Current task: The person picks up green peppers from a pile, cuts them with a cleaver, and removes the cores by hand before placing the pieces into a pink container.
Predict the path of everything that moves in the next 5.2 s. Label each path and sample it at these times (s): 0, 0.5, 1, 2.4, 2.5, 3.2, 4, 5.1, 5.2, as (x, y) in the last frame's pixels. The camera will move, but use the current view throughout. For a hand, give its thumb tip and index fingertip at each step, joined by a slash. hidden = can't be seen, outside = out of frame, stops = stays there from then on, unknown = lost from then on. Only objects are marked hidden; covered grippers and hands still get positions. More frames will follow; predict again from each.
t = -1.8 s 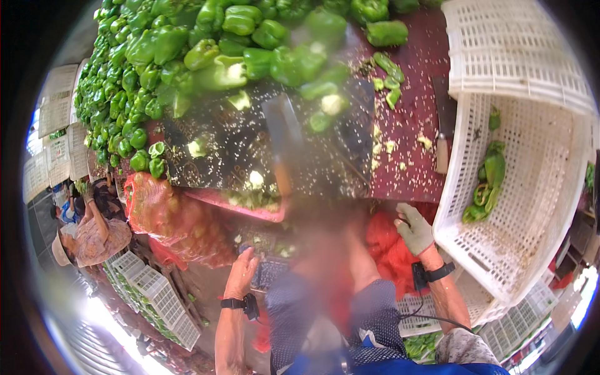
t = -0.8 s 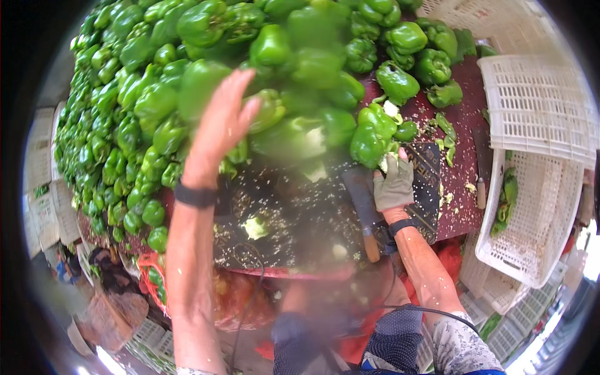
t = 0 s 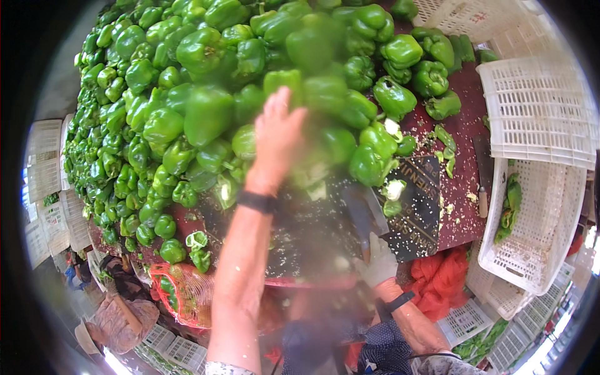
cleaver with wooden handle: (364, 214) (396, 235) (395, 30) hidden hidden hidden (413, 81) (296, 241) (294, 255)
large green bell pepper: (208, 114) (208, 114) (208, 114) (242, 147) (251, 154) (289, 200) (275, 190) (272, 244) (272, 244)
left hand: (289, 129)/(302, 107) (316, 52)/(305, 27) (350, 114)/(341, 93) (244, 153)/(225, 129) (245, 151)/(227, 129) (298, 196)/(283, 152) (265, 184)/(254, 157) (263, 241)/(253, 223) (262, 242)/(249, 225)
right hand: (361, 254)/(375, 230) (413, 269)/(420, 247) (416, 59)/(410, 42) (399, 110)/(398, 92) (401, 110)/(401, 93) (405, 91)/(407, 78) (428, 131)/(431, 106) (312, 281)/(307, 263) (312, 296)/(306, 279)

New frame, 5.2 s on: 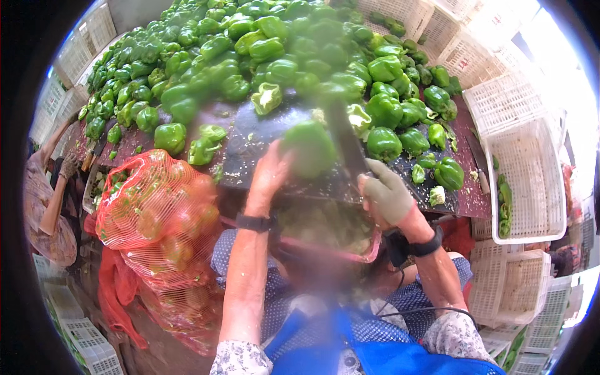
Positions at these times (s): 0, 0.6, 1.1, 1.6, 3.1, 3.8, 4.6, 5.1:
cleaver with wooden handle: (345, 139) (308, 146) (330, 159) (328, 150) (336, 159) (377, 137) (335, 171) (339, 193)
large green bell pepper: (308, 148) (310, 139) (318, 140) (326, 132) (294, 108) stops
yellowish green bell pepper: hidden hidden hidden hidden (285, 153) (310, 170) (302, 173) (316, 171)
left hand: (294, 147)/(280, 138) (304, 152)/(286, 125) (309, 152)/(291, 124) (315, 163)/(313, 128) (269, 143)/(266, 134) (299, 175)/(292, 151) (293, 173)/(288, 154) (303, 177)/(292, 160)
right hand: (364, 177)/(356, 161) (330, 169)/(330, 161) (342, 180)/(351, 169) (340, 179)/(342, 174) (354, 196)/(346, 187) (377, 223)/(382, 194) (355, 221)/(353, 204) (356, 217)/(357, 205)

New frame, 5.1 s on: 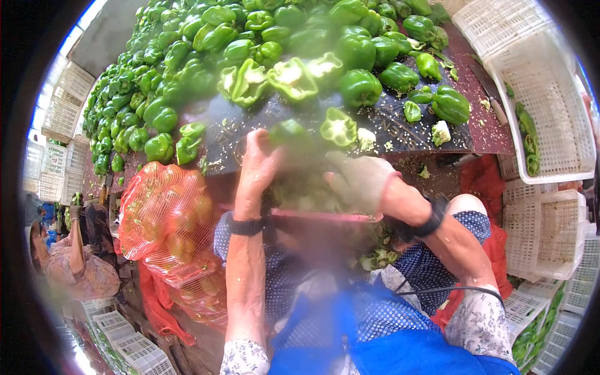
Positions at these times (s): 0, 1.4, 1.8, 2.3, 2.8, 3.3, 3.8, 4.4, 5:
cleaver with wooden handle: (302, 155) (341, 138) (510, 101) (474, 88) (345, 143) (308, 156) (322, 131) (303, 158) (347, 121)
yellowish green bell pepper: (291, 137) (250, 113) stops
dark green bell pepper: (450, 105) (450, 105) (451, 107) (415, 84) (301, 141) (309, 132) (301, 143) (307, 137) (294, 148)
left hand: (278, 147)/(264, 133) (232, 116)/(216, 99) (439, 112)/(452, 81) (401, 100)/(399, 58) (297, 159)/(275, 121) (307, 159)/(290, 132) (308, 160)/(279, 128) (304, 166)/(287, 140) (300, 162)/(272, 131)
right hand: (326, 177)/(329, 162) (377, 176)/(364, 154) (510, 122)/(504, 119) (480, 122)/(472, 115) (372, 182)/(370, 158) (350, 200)/(345, 176) (347, 162)/(346, 148) (346, 199)/(345, 181) (372, 145)/(363, 138)

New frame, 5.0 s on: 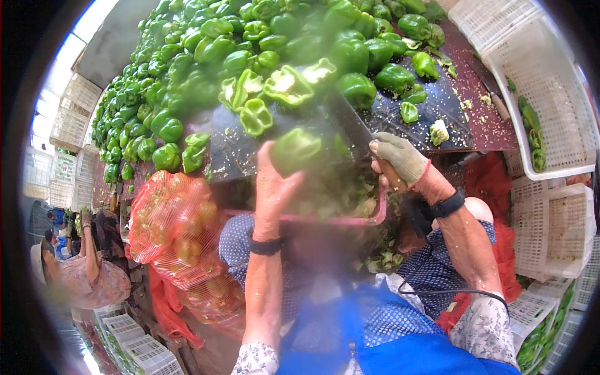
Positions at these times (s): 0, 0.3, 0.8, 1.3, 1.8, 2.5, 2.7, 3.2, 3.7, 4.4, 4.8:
cleaver with wooden handle: (347, 124) (347, 125) (338, 154) (317, 145) (335, 132) (336, 111) (402, 78) (419, 100) (385, 99) (457, 80) (462, 83)
dark green bell pepper: (295, 152) (303, 146) (305, 155) (308, 158) (296, 129) (312, 117) (312, 117) hidden hidden hidden hidden
round green bell pepper: (356, 91) (356, 91) (356, 91) (356, 91) (356, 91) (356, 91) (356, 91) (381, 93) (379, 100) (414, 107) (414, 107)
small green bell pepper: hidden hidden hidden hidden hidden hidden hidden hidden hidden (415, 79) (421, 37)
left hand: (302, 166)/(274, 136) (298, 172)/(290, 141) (298, 182)/(289, 147) (301, 176)/(292, 146) (295, 152)/(285, 146) (297, 151)/(288, 122) (295, 116)/(288, 85) (382, 107)/(364, 69) (358, 117)/(348, 88) (406, 88)/(397, 60) (407, 46)/(396, 31)
right hand: (371, 147)/(364, 140) (372, 155)/(365, 150) (371, 190)/(361, 164) (350, 184)/(340, 165) (364, 162)/(355, 151) (360, 146)/(352, 128) (415, 112)/(409, 101) (434, 143)/(430, 122) (393, 127)/(392, 117) (458, 109)/(456, 109) (462, 118)/(458, 111)

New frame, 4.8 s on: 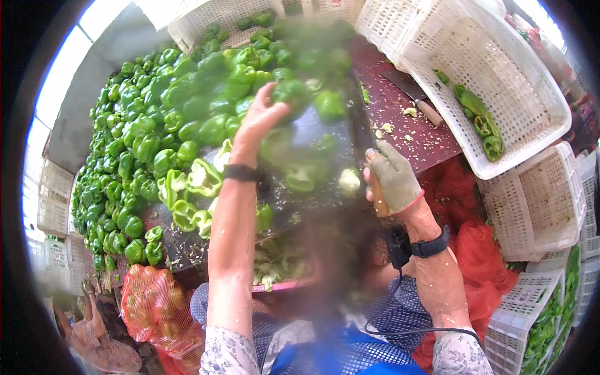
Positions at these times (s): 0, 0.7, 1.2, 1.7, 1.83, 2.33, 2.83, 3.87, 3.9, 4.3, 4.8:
cleaver with wooden handle: (360, 120) (329, 145) (301, 167) (302, 167) (302, 175) (272, 168) (318, 131) (285, 169) (296, 167) (282, 167) (279, 143)
small green bell pepper: (291, 97) (293, 149) (348, 144) stops
green bell pepper: hidden (251, 127) (253, 130) (278, 162) (283, 164) (260, 171) (275, 177) hidden hidden hidden hidden
green bell pepper: hidden hidden hidden hidden hidden (264, 119) (286, 102) (277, 189) (286, 186) (281, 194) (268, 159)
left hand: (291, 105)/(285, 87) (279, 147)/(262, 125) (252, 140)/(238, 109) (292, 176)/(268, 134) (295, 177)/(274, 139) (266, 167)/(251, 146) (284, 123)/(275, 95) (275, 186)/(266, 172) (281, 185)/(272, 173) (285, 191)/(278, 182) (271, 146)/(264, 139)
right hand: (367, 161)/(364, 153) (340, 180)/(337, 169) (340, 188)/(334, 181) (335, 199)/(324, 178) (339, 203)/(326, 180) (299, 194)/(303, 194) (340, 168)/(335, 165) (312, 206)/(303, 195) (318, 205)/(310, 194) (317, 215)/(308, 195) (315, 173)/(313, 173)

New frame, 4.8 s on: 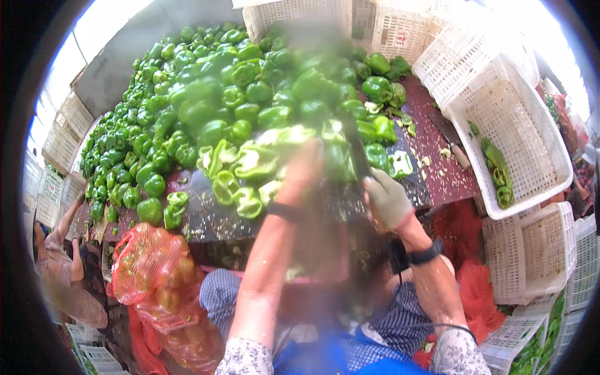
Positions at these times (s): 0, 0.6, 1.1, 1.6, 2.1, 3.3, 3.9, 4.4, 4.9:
cleaver with wooden handle: (354, 145) (376, 153) (361, 161) (366, 171) (374, 146) (420, 155) stops
glossy green bell pepper: hidden (323, 107) (306, 100) (330, 178) (335, 183) (327, 184) (308, 202) (281, 192) (279, 197)
left hand: (332, 148)/(326, 140) (315, 108)/(306, 100) (290, 101)/(292, 96) (318, 187)/(315, 172) (318, 195)/(311, 186) (314, 189)/(298, 172) (292, 202)/(294, 187) (271, 204)/(280, 170) (275, 205)/(274, 186)
right hand: (375, 181)/(371, 181) (386, 186)/(377, 176) (385, 195)/(375, 186) (382, 209)/(376, 193) (382, 214)/(375, 192) (417, 173)/(420, 164) (308, 224)/(306, 189) (279, 214)/(273, 189) (267, 225)/(269, 210)

